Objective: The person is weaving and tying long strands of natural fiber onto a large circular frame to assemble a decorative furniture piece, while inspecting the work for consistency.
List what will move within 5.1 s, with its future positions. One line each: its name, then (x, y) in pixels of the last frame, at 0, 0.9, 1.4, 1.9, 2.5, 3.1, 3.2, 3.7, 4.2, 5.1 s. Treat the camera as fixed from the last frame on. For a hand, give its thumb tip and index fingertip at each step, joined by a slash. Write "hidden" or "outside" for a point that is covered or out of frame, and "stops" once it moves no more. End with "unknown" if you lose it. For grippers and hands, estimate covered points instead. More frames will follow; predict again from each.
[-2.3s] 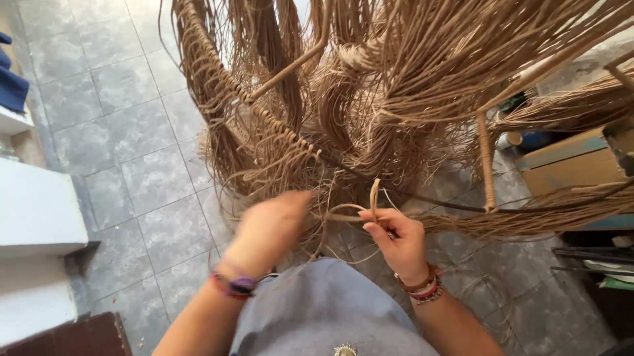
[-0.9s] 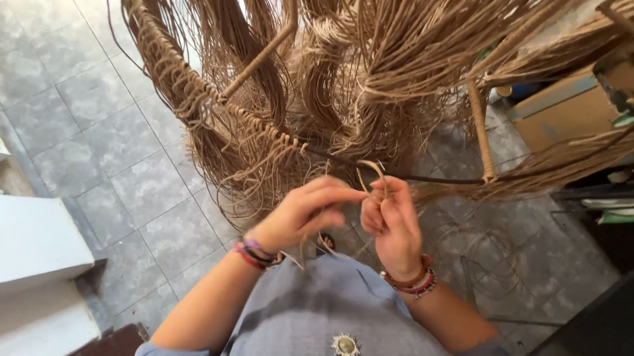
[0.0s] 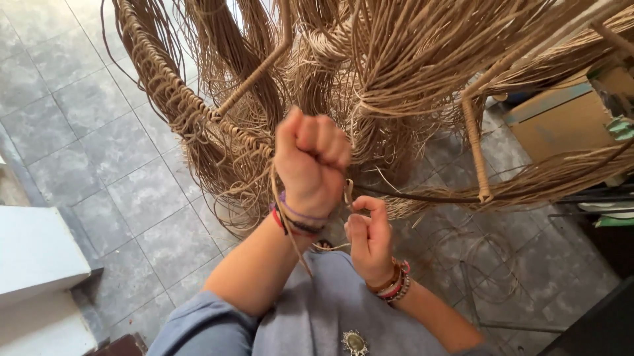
single tan fiber strand: (307, 163) (304, 212) (278, 198) (305, 197) hidden hidden hidden hidden hidden hidden
left hand: (295, 107)/(301, 152) (308, 222)/(303, 253) (275, 205)/(269, 235) (273, 222)/(303, 212) outside outside outside outside outside outside
right hand: (357, 215)/(353, 210) (339, 230)/(327, 213) (346, 187)/(353, 184) (349, 209)/(353, 178) outside outside outside outside outside outside

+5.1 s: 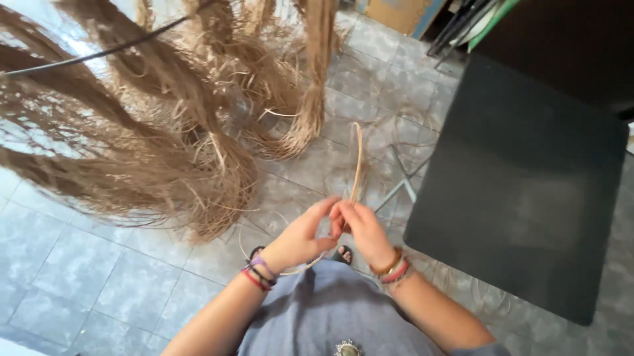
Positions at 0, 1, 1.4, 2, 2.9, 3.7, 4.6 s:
single tan fiber strand: (355, 183) (251, 176) (296, 179) (232, 186) (213, 205) (215, 195) (205, 215)
left hand: (334, 243)/(339, 196) (237, 196)/(258, 200) (231, 224)/(238, 232) (203, 192)/(226, 188) (187, 191)/(212, 189) (116, 209)/(104, 225) (214, 246)/(207, 191)
right hand: (341, 203)/(328, 214) (243, 260)/(249, 263) (287, 181)/(276, 207) (230, 236)/(229, 199) (217, 226)/(220, 237) (303, 204)/(309, 218) (218, 226)/(226, 228)

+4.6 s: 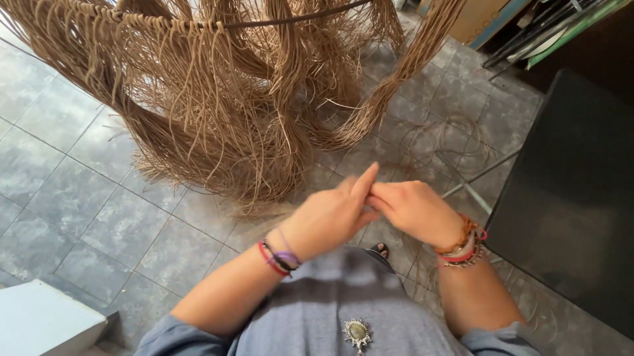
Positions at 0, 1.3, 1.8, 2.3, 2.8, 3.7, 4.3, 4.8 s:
single tan fiber strand: (347, 188) (330, 135) (303, 115) (306, 78) (284, 25) (302, 25) (305, 54) (310, 58)
left hand: (377, 217)/(374, 163) (314, 147)/(314, 145) (294, 118)/(296, 131) (274, 79)/(269, 58) (291, 53)/(276, 14) (316, 21)/(301, 8) (247, 90)/(240, 96) (260, 58)/(260, 50)
right hand: (370, 199)/(372, 203) (346, 127)/(355, 138) (322, 107)/(312, 112) (332, 53)/(318, 59) (299, 20)/(301, 23) (331, 47)/(327, 41) (326, 67)/(324, 74) (326, 71)/(325, 78)

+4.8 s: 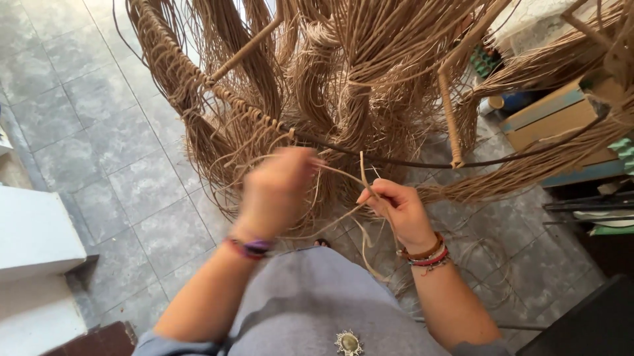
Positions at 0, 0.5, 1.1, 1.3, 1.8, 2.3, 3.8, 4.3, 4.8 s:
single tan fiber strand: (355, 182) (356, 177) (351, 184) (355, 186) (338, 183) (296, 122) (300, 177) (285, 185) (265, 150)
left hand: (309, 164)/(312, 159) (282, 162)/(289, 149) (270, 179)/(274, 160) (356, 192)/(356, 163) (301, 195)/(308, 152) (300, 88)/(297, 130) (285, 179)/(274, 213) (282, 180)/(277, 188) (279, 177)/(278, 178)
right hand: (365, 196)/(362, 200) (368, 195)/(359, 196) (356, 205)/(347, 204) (356, 199)/(354, 212) (336, 190)/(325, 184) (341, 185)/(339, 183) (340, 161)/(350, 160) (346, 159)/(357, 160) (275, 133)/(297, 145)

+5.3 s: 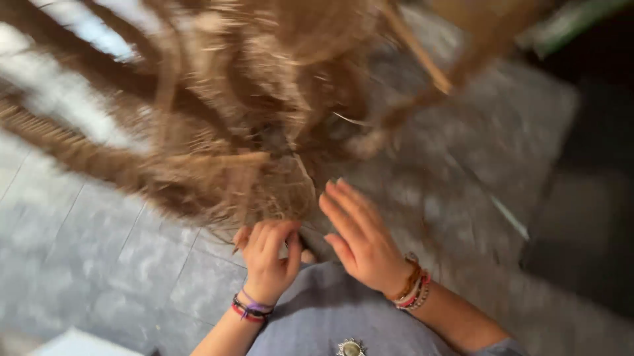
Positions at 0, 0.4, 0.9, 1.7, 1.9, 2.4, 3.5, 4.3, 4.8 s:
bundle of long tan fiber strands: (425, 248) (425, 248) (425, 248) (425, 248) (425, 248) (425, 248) (411, 278) outside outside
left hand: (289, 231)/(298, 228) (420, 294)/(422, 299) outside (518, 341)/(518, 341) (483, 308)/(484, 310) (432, 274)/(439, 265) (423, 284)/(420, 279) outside outside
right hand: (328, 233)/(321, 201) (435, 314)/(454, 292) outside (508, 355)/(533, 355) (473, 319)/(494, 319) (431, 289)/(447, 288) (444, 298)/(447, 295) outside outside

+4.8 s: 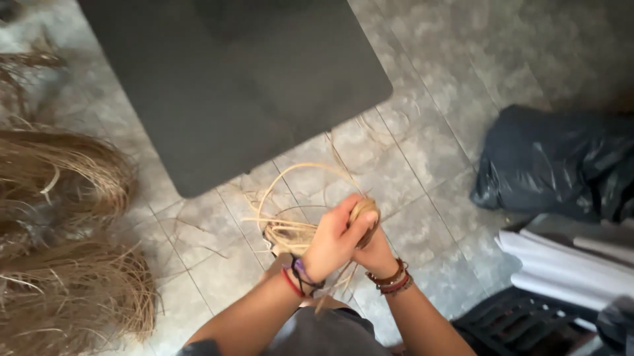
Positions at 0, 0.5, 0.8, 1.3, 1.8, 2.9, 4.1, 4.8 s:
bundle of long tan fiber strands: (337, 225) (308, 142) (291, 84) outside (234, 20) (235, 48) (214, 28) (212, 30)
left hand: (376, 211)/(370, 214) (244, 167)/(227, 115) (306, 152)/(291, 131) (230, 9)/(230, 19) (233, 16)/(198, 27) (250, 59)/(253, 65) (231, 97)/(208, 99) (307, 100)/(298, 66)
right hand: (338, 258)/(339, 230) (303, 107)/(312, 108) (290, 22)/(298, 35) (326, 6)/(321, 2) (261, 104)/(272, 70) (267, 90)/(284, 64) (208, 2)/(206, 0) (251, 20)/outside

